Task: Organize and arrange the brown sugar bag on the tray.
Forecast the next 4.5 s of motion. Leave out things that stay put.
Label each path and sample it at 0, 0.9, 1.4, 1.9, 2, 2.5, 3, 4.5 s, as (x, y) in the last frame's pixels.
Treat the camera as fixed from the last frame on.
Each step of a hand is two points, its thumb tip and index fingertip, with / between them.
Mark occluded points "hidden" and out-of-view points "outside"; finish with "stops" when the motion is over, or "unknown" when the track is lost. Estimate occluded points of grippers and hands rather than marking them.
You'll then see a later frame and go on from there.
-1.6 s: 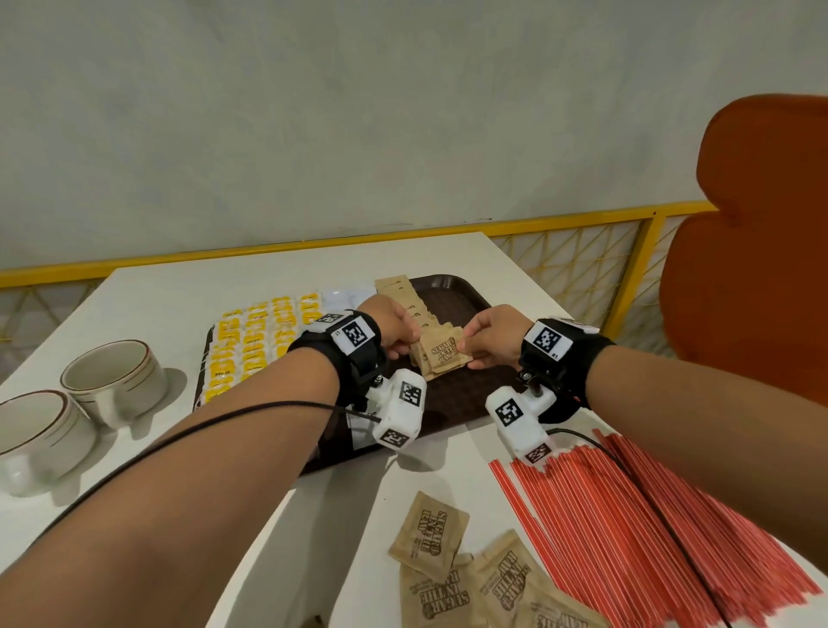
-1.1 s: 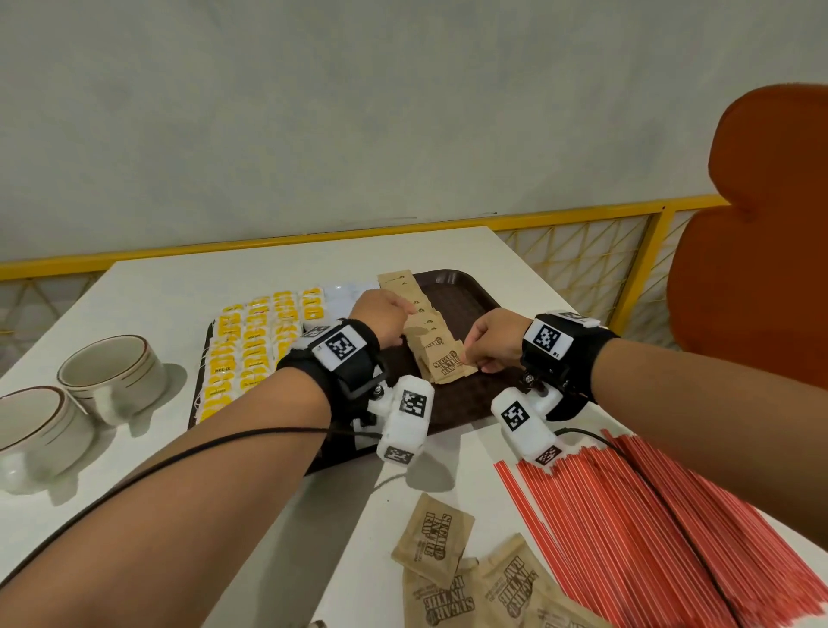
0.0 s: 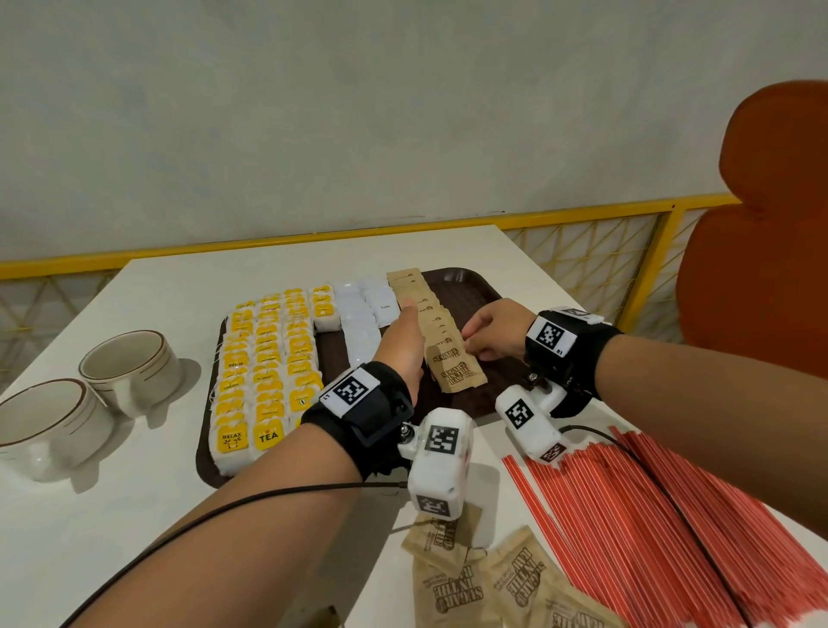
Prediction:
small bunch of brown sugar packets: (325, 619) (325, 619) (325, 619) (325, 619) (325, 619) (325, 619) (325, 619) (342, 619)
bunch of brown sugar packets: (517, 581) (517, 581) (517, 581) (517, 581) (517, 581) (517, 581) (517, 581) (519, 537)
left hand: (413, 301)/(431, 311) (404, 295)/(429, 310) (404, 290)/(432, 306) (411, 310)/(433, 322) (412, 311)/(437, 322) (407, 307)/(430, 316) (405, 306)/(425, 316) outside/(341, 604)
right hand: (465, 348)/(464, 340) (464, 355)/(434, 339) (460, 349)/(438, 338) (465, 362)/(468, 340) (465, 370)/(474, 349) (468, 360)/(473, 344) (462, 353)/(461, 339) (501, 580)/(471, 536)

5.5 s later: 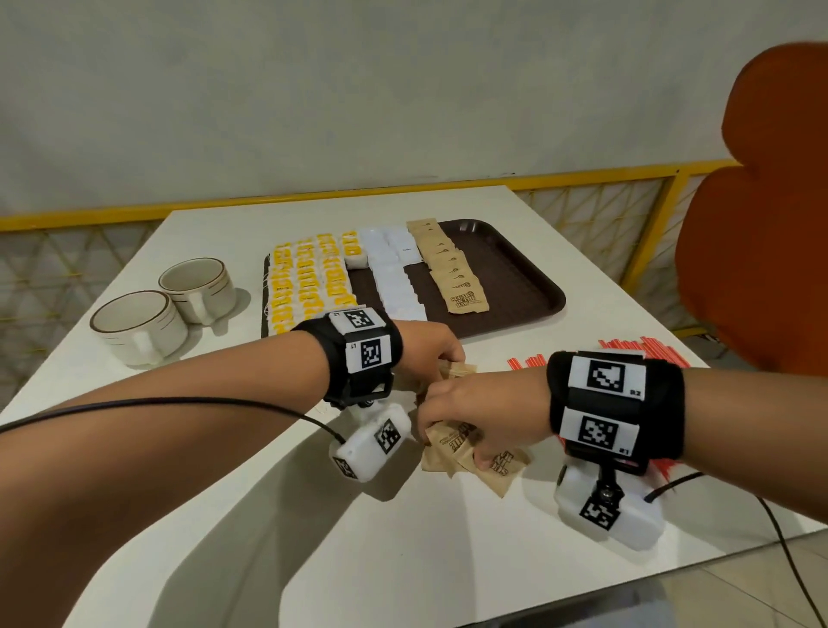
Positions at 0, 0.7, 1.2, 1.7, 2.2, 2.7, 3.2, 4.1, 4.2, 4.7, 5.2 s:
small bunch of brown sugar packets: (446, 375) (413, 391) (363, 341) (378, 340) (361, 338) (362, 330) (349, 336) (366, 343) (366, 333) (374, 342) (366, 338)
bunch of brown sugar packets: (474, 449) (477, 457) (467, 332) (440, 344) (446, 317) (448, 314) (442, 322) (427, 360) (433, 347) (437, 347) (430, 344)
left hand: (443, 385)/(449, 387) (414, 404)/(406, 392) (369, 347)/(373, 340) (366, 347)/(386, 338) (354, 341)/(374, 316) (353, 327)/(362, 329) (348, 328)/(357, 318) (393, 342)/(392, 316) (372, 332)/(369, 314) (368, 338)/(370, 330) (363, 336)/(360, 325)
right hand: (471, 463)/(417, 433) (481, 469)/(416, 446) (442, 339)/(431, 321) (419, 347)/(410, 329) (444, 318)/(432, 303) (445, 319)/(433, 305) (440, 327)/(427, 316) (409, 371)/(389, 357) (410, 358)/(394, 345) (420, 346)/(400, 328) (409, 346)/(397, 328)

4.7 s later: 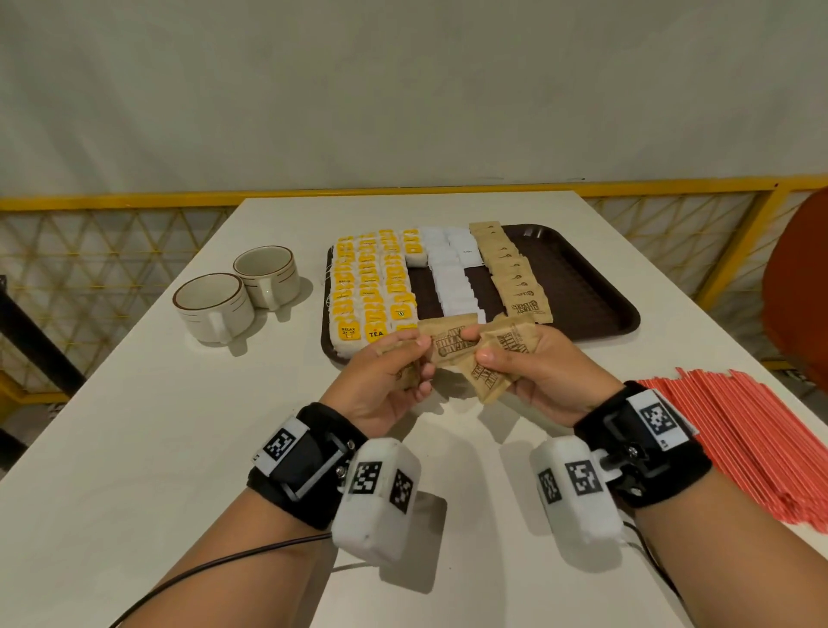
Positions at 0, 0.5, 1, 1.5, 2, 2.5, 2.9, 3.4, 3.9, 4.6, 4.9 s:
small bunch of brown sugar packets: (433, 344) (425, 339) (437, 393) (428, 371) (426, 360) (418, 354) (400, 350) (406, 353) (403, 356) (403, 358) (415, 367)
bunch of brown sugar packets: (498, 356) (490, 352) (483, 364) (474, 341) (518, 304) (463, 369) (476, 336) (459, 346) (462, 358) (481, 333) (473, 355)
left hand: (430, 340)/(432, 332) (425, 338)/(421, 325) (413, 320)/(473, 372) (447, 366)/(466, 361) (444, 364)/(448, 356) (408, 316)/(437, 326) (414, 337)/(423, 323) (443, 357)/(444, 335) (437, 349)/(435, 335) (433, 348)/(432, 336) (423, 328)/(451, 343)
right hand: (487, 355)/(465, 333) (473, 353)/(460, 333) (459, 377)/(436, 360) (452, 348)/(445, 337) (496, 294)/(491, 292) (444, 348)/(434, 347) (465, 345)/(449, 316) (458, 328)/(442, 329) (450, 372)/(448, 335) (493, 319)/(489, 308) (484, 352)/(483, 341)

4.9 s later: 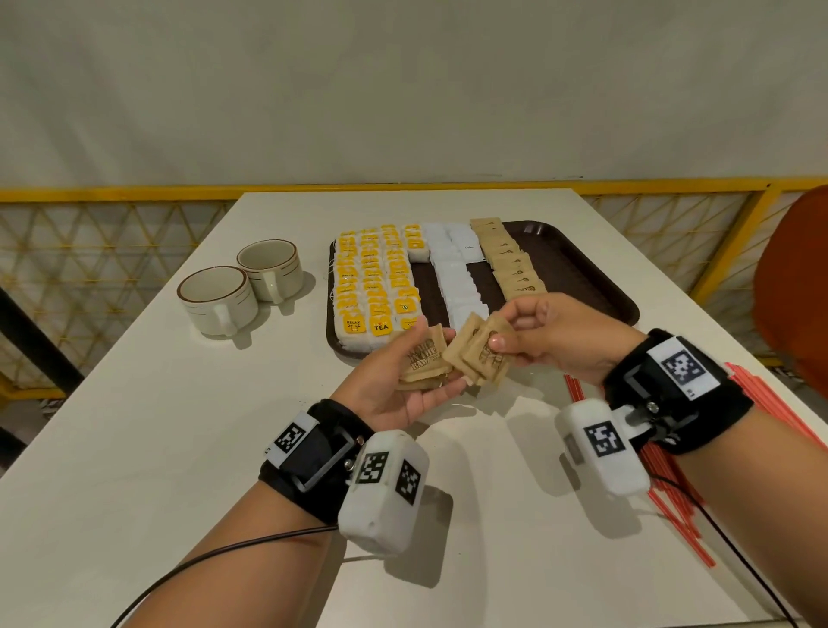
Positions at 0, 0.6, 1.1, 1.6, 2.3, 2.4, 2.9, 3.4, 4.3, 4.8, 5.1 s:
small bunch of brown sugar packets: (423, 359) (417, 362) (429, 376) (424, 346) (494, 279) (503, 277) (505, 284) (477, 287) (436, 325) (460, 295) (505, 286)
bunch of brown sugar packets: (480, 347) (455, 341) (427, 371) (412, 339) (553, 264) (568, 258) (595, 257) (601, 248) (546, 278) (552, 285) (562, 279)
left hand: (431, 320)/(458, 335) (368, 306)/(455, 331) (444, 354)/(455, 338) (459, 366)/(461, 341) (520, 316)/(539, 255) (537, 315)/(548, 250) (560, 313)/(571, 264) (501, 256)/(513, 264) (466, 307)/(466, 309) (485, 281)/(493, 276) (513, 266)/(518, 265)
right hand: (491, 345)/(489, 334) (463, 331)/(483, 328) (417, 418)/(394, 327) (422, 402)/(397, 333) (504, 291)/(481, 290) (516, 288)/(501, 281) (532, 292)/(523, 270) (545, 272)/(535, 259) (539, 294)/(538, 295) (537, 304)/(551, 291) (548, 287)/(550, 272)

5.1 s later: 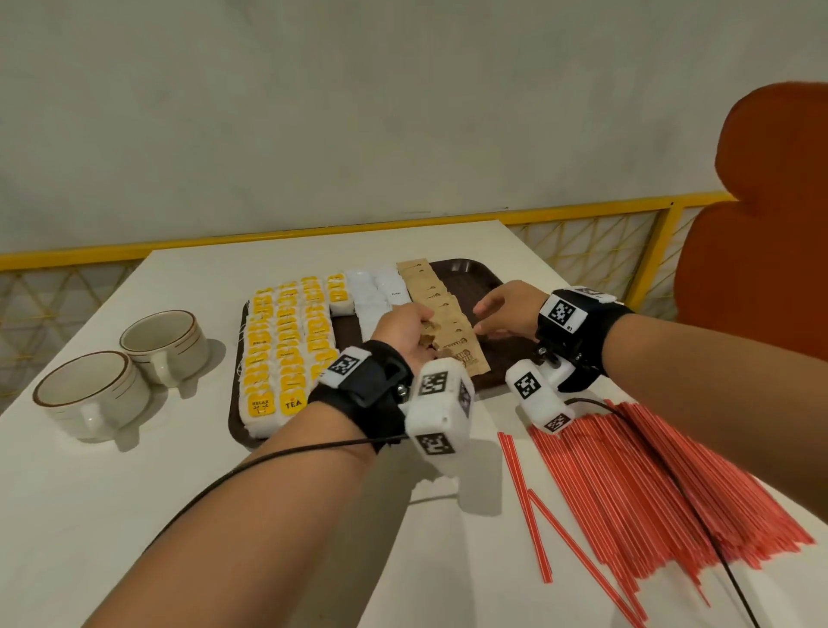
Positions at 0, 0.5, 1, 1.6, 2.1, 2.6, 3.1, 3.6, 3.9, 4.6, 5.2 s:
row of brown sugar packets: (436, 306) (440, 289) (435, 285) (435, 282) (432, 279) (432, 281) (433, 281) (434, 282) (435, 285) (438, 288) (441, 294)
small bunch of brown sugar packets: (428, 339) hidden hidden hidden hidden hidden hidden (420, 316) (416, 321) (423, 325) (426, 334)
bunch of brown sugar packets: (463, 351) (469, 327) (464, 328) (461, 316) (461, 316) (461, 316) (461, 316) (461, 316) (461, 316) (460, 327) (465, 338)
left hand: (433, 319)/(439, 316) (430, 303)/(436, 303) (414, 293)/(419, 292) (415, 279)/(421, 278) (412, 278)/(418, 278) (415, 290)/(424, 286) (414, 291)/(417, 287) (417, 293)/(426, 290) (417, 302)/(425, 302) (422, 299)/(431, 297) (424, 311)/(439, 308)
right hand: (473, 334)/(475, 318) (466, 319)/(452, 308) (459, 315)/(449, 299) (464, 318)/(447, 296) (456, 304)/(440, 285) (458, 307)/(457, 300) (455, 303)/(454, 295) (460, 310)/(459, 301) (466, 308)/(471, 307) (464, 316)/(466, 305) (473, 333)/(478, 325)

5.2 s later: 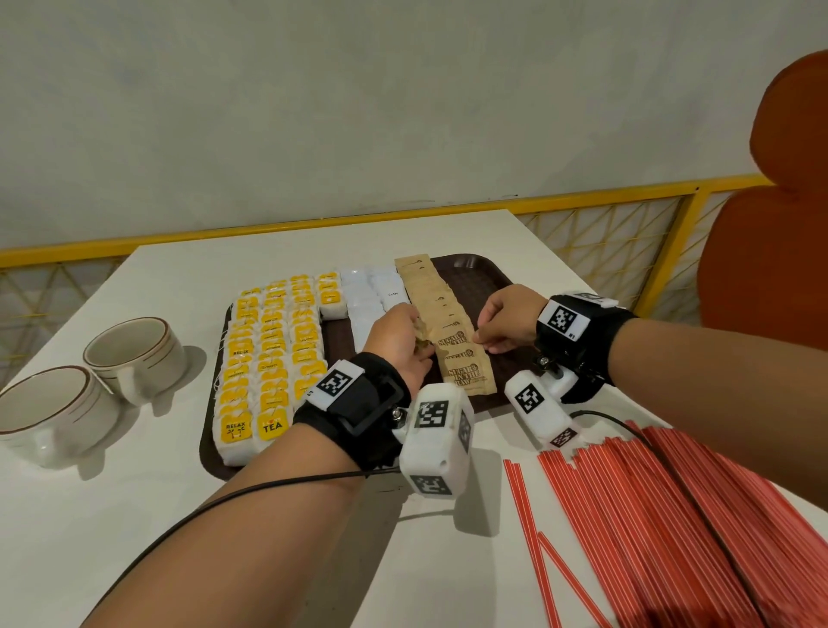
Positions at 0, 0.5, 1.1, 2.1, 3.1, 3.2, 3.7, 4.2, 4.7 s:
row of brown sugar packets: (437, 304) (437, 305) (440, 311) (440, 313) (442, 309) (442, 309) (442, 309) (445, 320) (444, 322)
small bunch of brown sugar packets: (423, 344) (419, 340) (435, 358) (427, 344) (476, 361) (479, 369) (480, 379) stops
bunch of brown sugar packets: (464, 361) (466, 362) (470, 360) (465, 358) (466, 344) (466, 344) (466, 344) (468, 356) (468, 356)
left hand: (421, 319)/(438, 314) (414, 314)/(426, 312) (433, 331)/(446, 327) (417, 323)/(429, 313) (455, 340)/(456, 340) (455, 348)/(457, 343) (449, 331)/(448, 334) (431, 312)/(445, 319) (437, 321)/(444, 327)
right hand: (476, 341)/(482, 333) (471, 327)/(486, 322) (482, 356)/(491, 334) (478, 342)/(489, 330) (480, 362)/(469, 354) (482, 371)/(481, 360) (484, 385)/(494, 362) (488, 384)/(493, 363) (485, 350)/(494, 362)

